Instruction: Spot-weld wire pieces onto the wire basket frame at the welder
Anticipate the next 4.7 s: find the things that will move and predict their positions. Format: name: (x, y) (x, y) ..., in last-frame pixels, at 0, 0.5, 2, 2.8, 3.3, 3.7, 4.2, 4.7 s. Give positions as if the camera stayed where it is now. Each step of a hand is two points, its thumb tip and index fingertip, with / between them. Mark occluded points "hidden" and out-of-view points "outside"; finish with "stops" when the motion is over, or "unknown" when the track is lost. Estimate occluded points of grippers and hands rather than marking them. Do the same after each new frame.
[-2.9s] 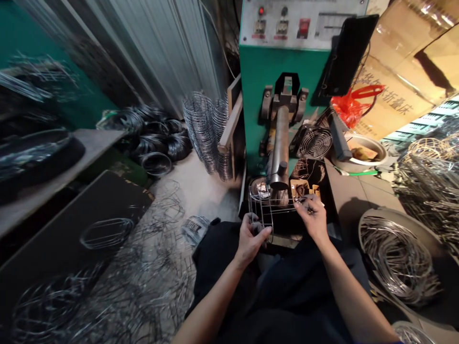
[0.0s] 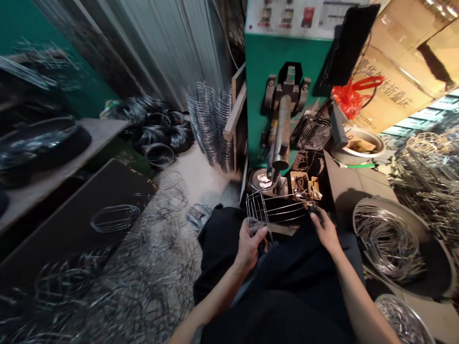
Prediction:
wire basket frame: (265, 210) (265, 214) (268, 262) (277, 266) (274, 264) (274, 263) (276, 251) (280, 250)
curved wire piece: hidden hidden (278, 210) (282, 211) (279, 209) (276, 208) (273, 189) (273, 184)
left hand: (268, 227)/(257, 225) (266, 233)/(255, 232) (246, 237)/(243, 238) (261, 221)/(267, 215) (264, 215)/(265, 211) (263, 214)/(263, 216) (259, 196)/(260, 201) (257, 190)/(259, 196)
right hand: (312, 213)/(312, 205) (310, 216)/(310, 203) (297, 223)/(290, 217) (298, 224)/(292, 217) (293, 220)/(289, 212) (288, 217)/(287, 211) (289, 200)/(286, 192) (289, 193)/(286, 188)

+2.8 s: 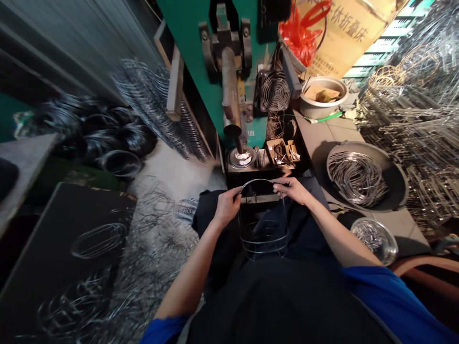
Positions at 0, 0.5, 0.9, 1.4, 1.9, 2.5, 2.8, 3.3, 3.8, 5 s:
wire basket frame: (263, 227) (262, 227) (262, 226) (259, 216) (261, 214) (259, 211) (260, 211) (261, 213) (256, 203) (246, 191)
curved wire piece: (258, 180) (256, 179) (254, 179) (242, 160) (241, 155) (241, 153) (241, 154) (241, 155) (266, 151) hidden
left hand: (240, 194)/(245, 187) (242, 188)/(244, 185) (241, 188)/(243, 190) (229, 172)/(233, 176) (225, 166)/(229, 171) (225, 164)/(228, 170) (224, 164)/(227, 170) (225, 165)/(227, 170) (217, 189)/(228, 187) (255, 206)/(239, 200)
right hand: (274, 186)/(269, 182) (271, 185)/(267, 178) (267, 184)/(265, 179) (261, 167)/(258, 160) (258, 160)/(257, 156) (257, 158)/(255, 155) (258, 157)/(255, 156) (258, 156)/(253, 156) (273, 159)/(269, 159) (372, 245)/(370, 245)

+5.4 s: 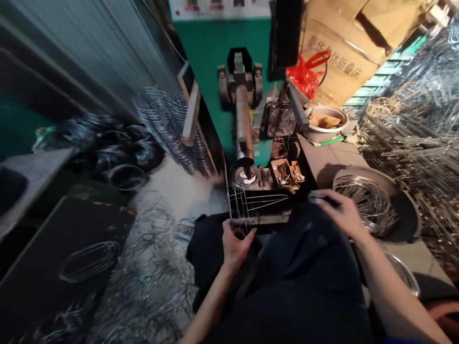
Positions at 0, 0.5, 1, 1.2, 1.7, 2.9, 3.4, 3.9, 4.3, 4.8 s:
wire basket frame: (247, 207) (239, 203) (230, 195) (227, 194) (226, 188) (273, 254) (252, 250) (250, 251) (249, 231) (244, 209)
curved wire piece: hidden hidden hidden hidden hidden (314, 220) (261, 205) hidden hidden hidden
left hand: (255, 228)/(239, 224) (245, 223)/(230, 222) (240, 217)/(225, 217) (238, 215)/(223, 215) (236, 207)/(221, 208) (243, 264)/(252, 256) (251, 269)/(256, 269) (265, 275)/(258, 259) (244, 243)/(243, 230) (238, 216)/(237, 214)
right hand: (322, 203)/(316, 199) (266, 197)/(256, 195) (254, 189)/(249, 189) (253, 187)/(247, 186) (255, 179)/(255, 181) unknown

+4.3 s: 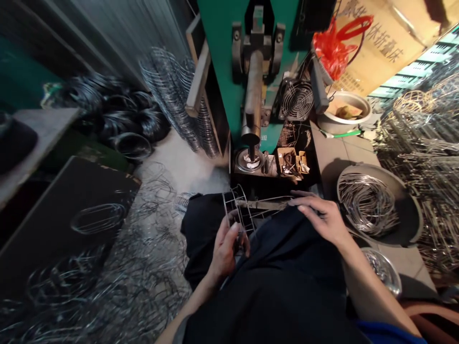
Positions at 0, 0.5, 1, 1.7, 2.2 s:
wire basket frame: (244, 212) (242, 190) (231, 178) (226, 171) (227, 170)
left hand: (237, 223)/(238, 211) (235, 197)/(235, 195) (221, 182)/(223, 182) (216, 175)/(218, 178) (216, 174)/(218, 178)
right hand: (301, 207)/(291, 205) (276, 191)/(266, 186) (260, 175)/(251, 173) (254, 169)/(245, 167) (263, 167)/(259, 168)

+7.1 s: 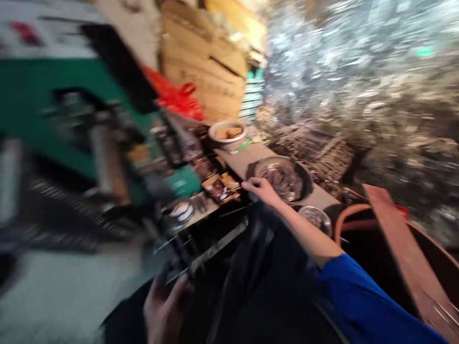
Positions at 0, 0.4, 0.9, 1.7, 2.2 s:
wire basket frame: (176, 256) (143, 264) (150, 247) (150, 232) (149, 228)
curved wire piece: hidden (195, 215) (189, 211) (185, 203) (183, 200)
left hand: (186, 273)/(174, 264) (148, 286)/(131, 271) (156, 260)/(136, 252) (153, 245)/(136, 237) (151, 238)/(135, 230)
right hand: (242, 184)/(250, 192) (191, 219)/(213, 217) (182, 215)/(203, 213) (179, 207)/(198, 204) (177, 202)/(199, 200)

